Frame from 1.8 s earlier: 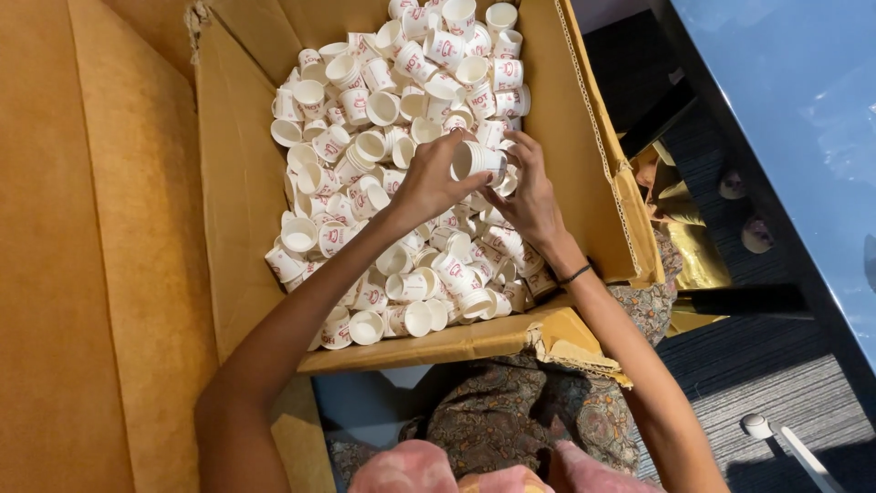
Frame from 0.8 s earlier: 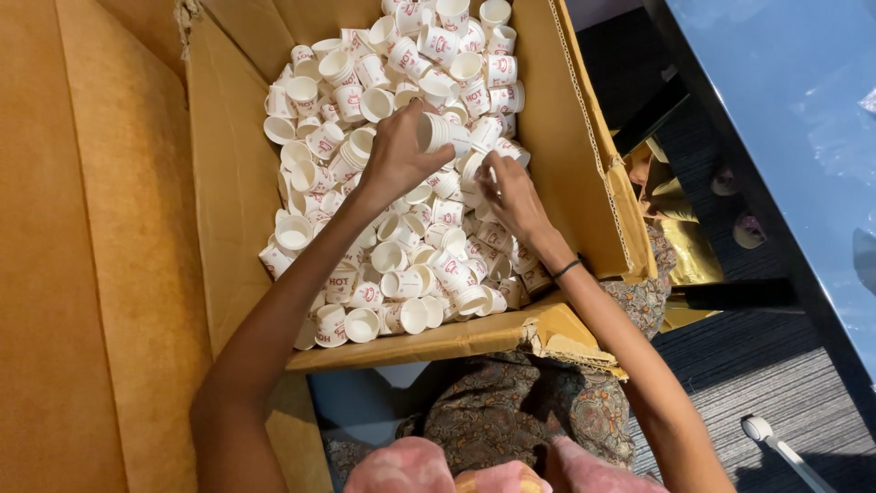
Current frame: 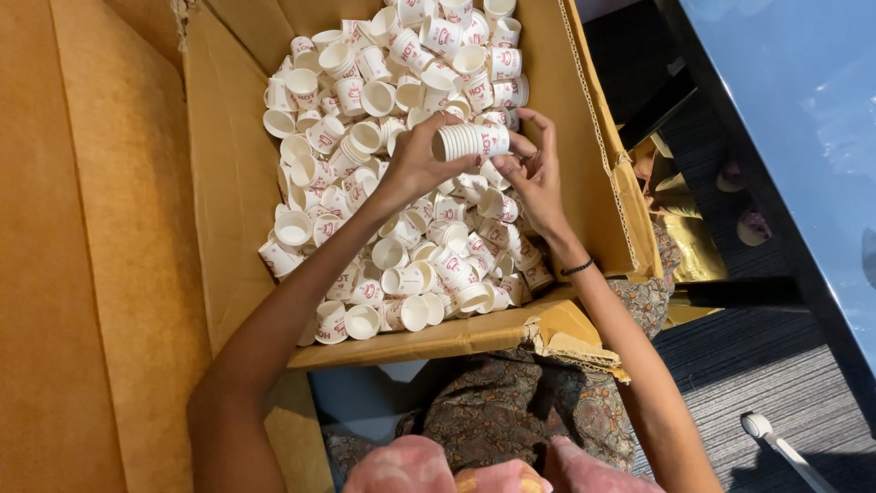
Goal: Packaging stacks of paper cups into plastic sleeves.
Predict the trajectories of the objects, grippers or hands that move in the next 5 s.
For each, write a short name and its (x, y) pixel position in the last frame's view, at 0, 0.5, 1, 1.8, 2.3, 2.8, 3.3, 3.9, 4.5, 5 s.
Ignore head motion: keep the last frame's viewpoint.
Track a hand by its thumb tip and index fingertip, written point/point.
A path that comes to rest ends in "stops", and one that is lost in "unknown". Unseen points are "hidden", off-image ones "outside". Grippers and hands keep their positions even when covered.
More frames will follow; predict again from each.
stack of white paper cups: (472, 141) (453, 129) (457, 134) (477, 158) (469, 175) (429, 126) (456, 138) (469, 157) (441, 144) (448, 142)
left hand: (475, 167)/(457, 128) (459, 147)/(441, 107) (461, 153)/(443, 111) (484, 176)/(458, 131) (465, 187)/(461, 162) (443, 140)/(431, 113) (464, 154)/(454, 120) (474, 162)/(481, 137) (450, 153)/(448, 122) (439, 142)/(440, 116)
right hand: (494, 159)/(519, 113) (500, 181)/(516, 143) (486, 174)/(502, 142) (481, 180)/(527, 124) (474, 198)/(506, 157) (479, 183)/(488, 137) (493, 178)/(508, 137) (493, 170)/(513, 124) (481, 207)/(490, 177) (483, 174)/(487, 136)

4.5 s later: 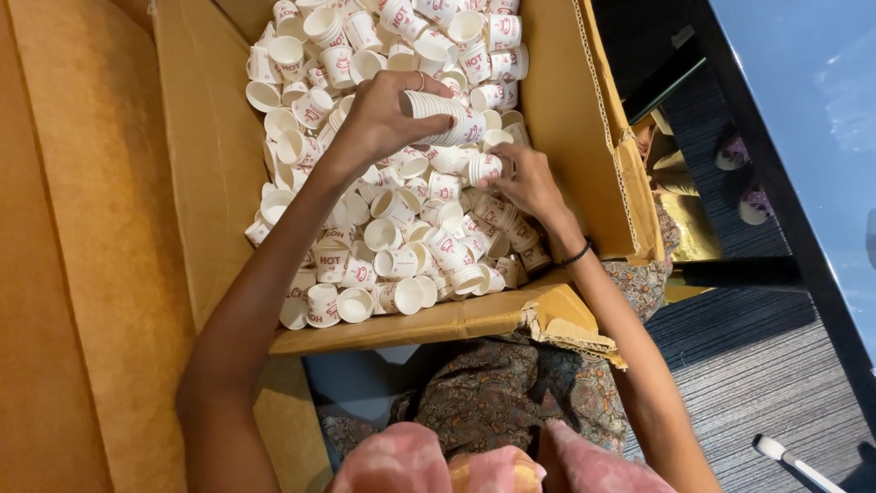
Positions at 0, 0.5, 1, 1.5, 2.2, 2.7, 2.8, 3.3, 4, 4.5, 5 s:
stack of white paper cups: (443, 116) (450, 114) (474, 139) (446, 113) (461, 154) (470, 126) (466, 127) (462, 151) (465, 176) (452, 148) (461, 167)
left hand: (452, 126)/(451, 92) (442, 113)/(442, 85) (484, 146)/(498, 101) (458, 122)/(468, 68) (473, 148)/(440, 95) (475, 130)/(495, 86) (474, 131)/(498, 87) (468, 163)/(482, 126) (496, 136)/(490, 162) (474, 99)/(474, 123) (490, 131)/(496, 155)
right hand: (481, 185)/(491, 154) (486, 150)/(492, 109) (510, 135)/(513, 102) (496, 174)/(507, 167) (487, 157)/(510, 105) (452, 225)/(462, 219) (462, 239)/(465, 195) (535, 117)/(520, 119) (509, 136)/(494, 118) (493, 177)/(491, 165) (504, 163)/(499, 158)

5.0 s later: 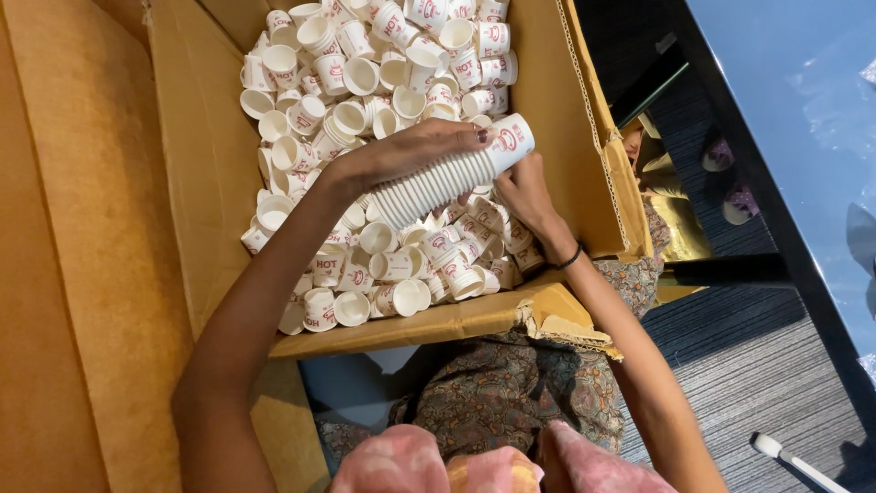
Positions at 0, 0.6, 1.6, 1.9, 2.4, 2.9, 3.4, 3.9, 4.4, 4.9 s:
stack of white paper cups: (452, 173) (478, 226) (554, 310) (556, 311) (562, 309) (563, 308) (565, 308) stops
left hand: (478, 136)/(486, 159) (519, 211)/(504, 231) (587, 305)/(595, 282) (592, 303)/(603, 267) (590, 309)/(597, 276) (590, 305)/(601, 279) (599, 307)/(603, 269) (595, 300)/(601, 262) (594, 298)/(598, 258) (598, 302)/(596, 254)
right hand: (496, 167)/(491, 162) (512, 230)/(511, 187) (603, 317)/(634, 283) (587, 323)/(635, 280) (610, 316)/(661, 280) (580, 326)/(655, 282) (593, 315)/(659, 282) (568, 324)/(673, 280) stops

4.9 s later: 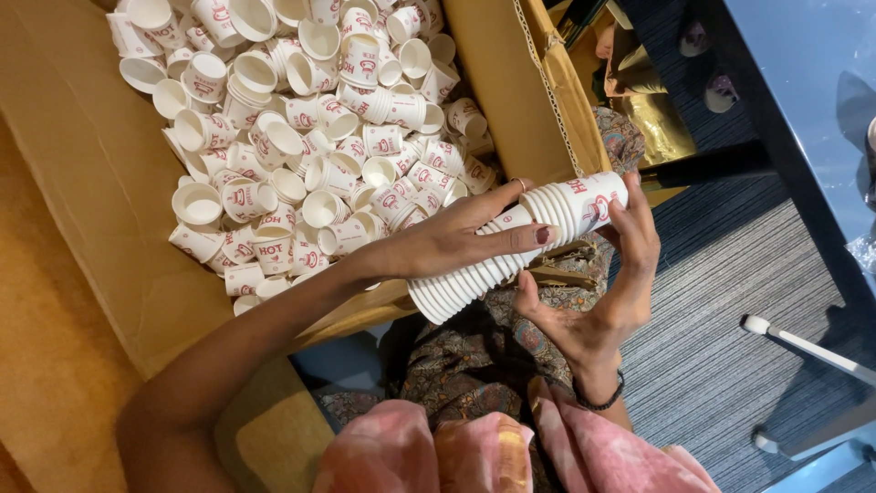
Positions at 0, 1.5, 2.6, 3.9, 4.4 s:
stack of white paper cups: (516, 246) (510, 242) (512, 238) (511, 229) (508, 227)
left hand: (540, 241)/(544, 185) (534, 241)/(544, 191) (535, 231)/(545, 187) (527, 215)/(538, 175) (523, 212)/(535, 180)
right hand: (514, 263)/(618, 206) (502, 266)/(602, 206) (491, 271)/(600, 201) (482, 265)/(582, 195) (468, 288)/(577, 191)

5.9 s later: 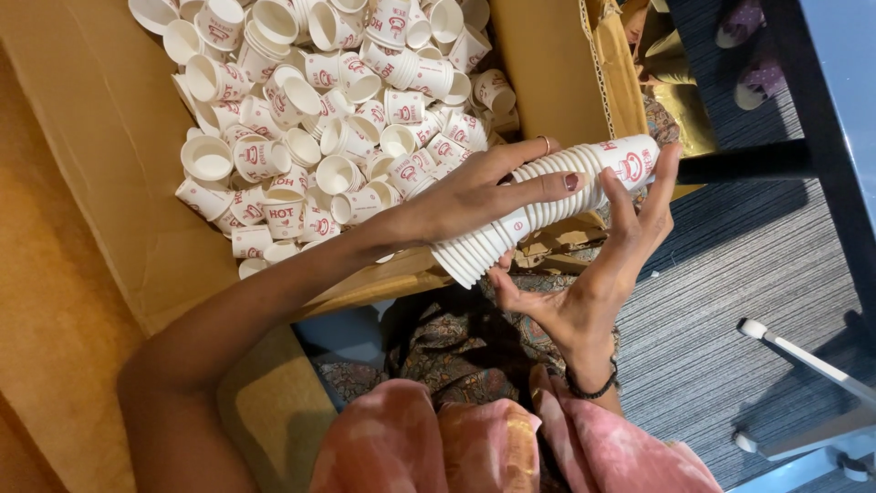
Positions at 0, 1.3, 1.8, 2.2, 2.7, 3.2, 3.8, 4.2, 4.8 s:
stack of white paper cups: (542, 205) (532, 200) (521, 187) (528, 199) (536, 201) (529, 198) (556, 218) (548, 189) (538, 184)
clear plastic sleeve: hidden hidden hidden outside outside outside outside outside (596, 12)
left hand: (564, 185)/(576, 161) (565, 182)/(583, 126) (544, 151)/(549, 132) (552, 165)/(550, 139) (561, 174)/(559, 150) (556, 167)/(561, 143) (592, 206)/(599, 160) (576, 174)/(571, 77) (566, 181)/(560, 134)
right hand: (487, 268)/(613, 175) (475, 283)/(590, 158) (843, 38)/outside outside outside outside (688, 101)/(713, 88) (652, 116)/(669, 105) (644, 138)/(684, 105)

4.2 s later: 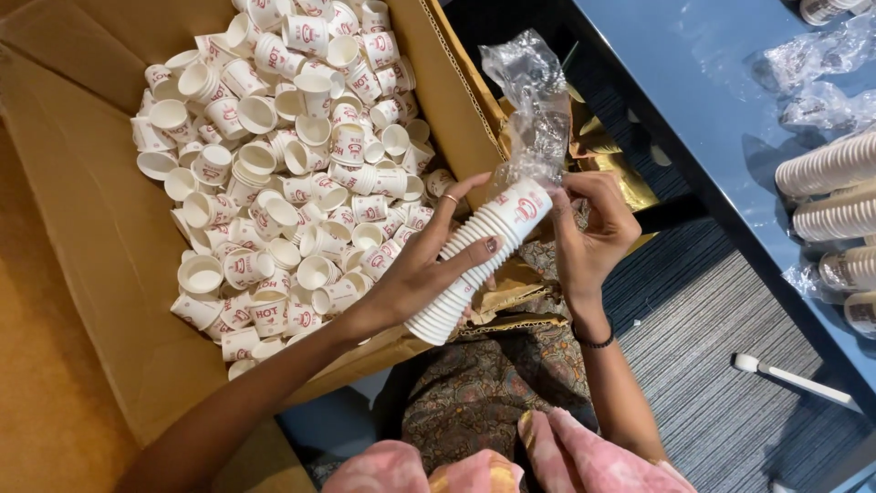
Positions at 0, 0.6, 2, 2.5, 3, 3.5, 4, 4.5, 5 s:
stack of white paper cups: (479, 262) (473, 258) (453, 222) (506, 237) (523, 243) (523, 242) (513, 229) (495, 207) (488, 232)
clear plastic sleeve: (531, 110) (477, 135) (522, 96) (544, 96) (539, 109) (533, 109) (529, 114) (473, 174) (475, 221)
left hand: (492, 248)/(479, 175) (491, 253)/(483, 216) (444, 213)/(449, 200) (463, 210)/(469, 197) (475, 237)/(477, 202) (474, 235)/(475, 204) (481, 238)/(481, 215) (500, 275)/(506, 262) (498, 293)/(500, 282)
right hand: (551, 190)/(561, 180) (545, 209)/(564, 182) (463, 298)/(486, 227) (494, 297)/(537, 239) (526, 285)/(554, 234) (528, 282)/(552, 231) (501, 282)/(559, 230) (531, 238)/(569, 234) (493, 276)/(504, 219)

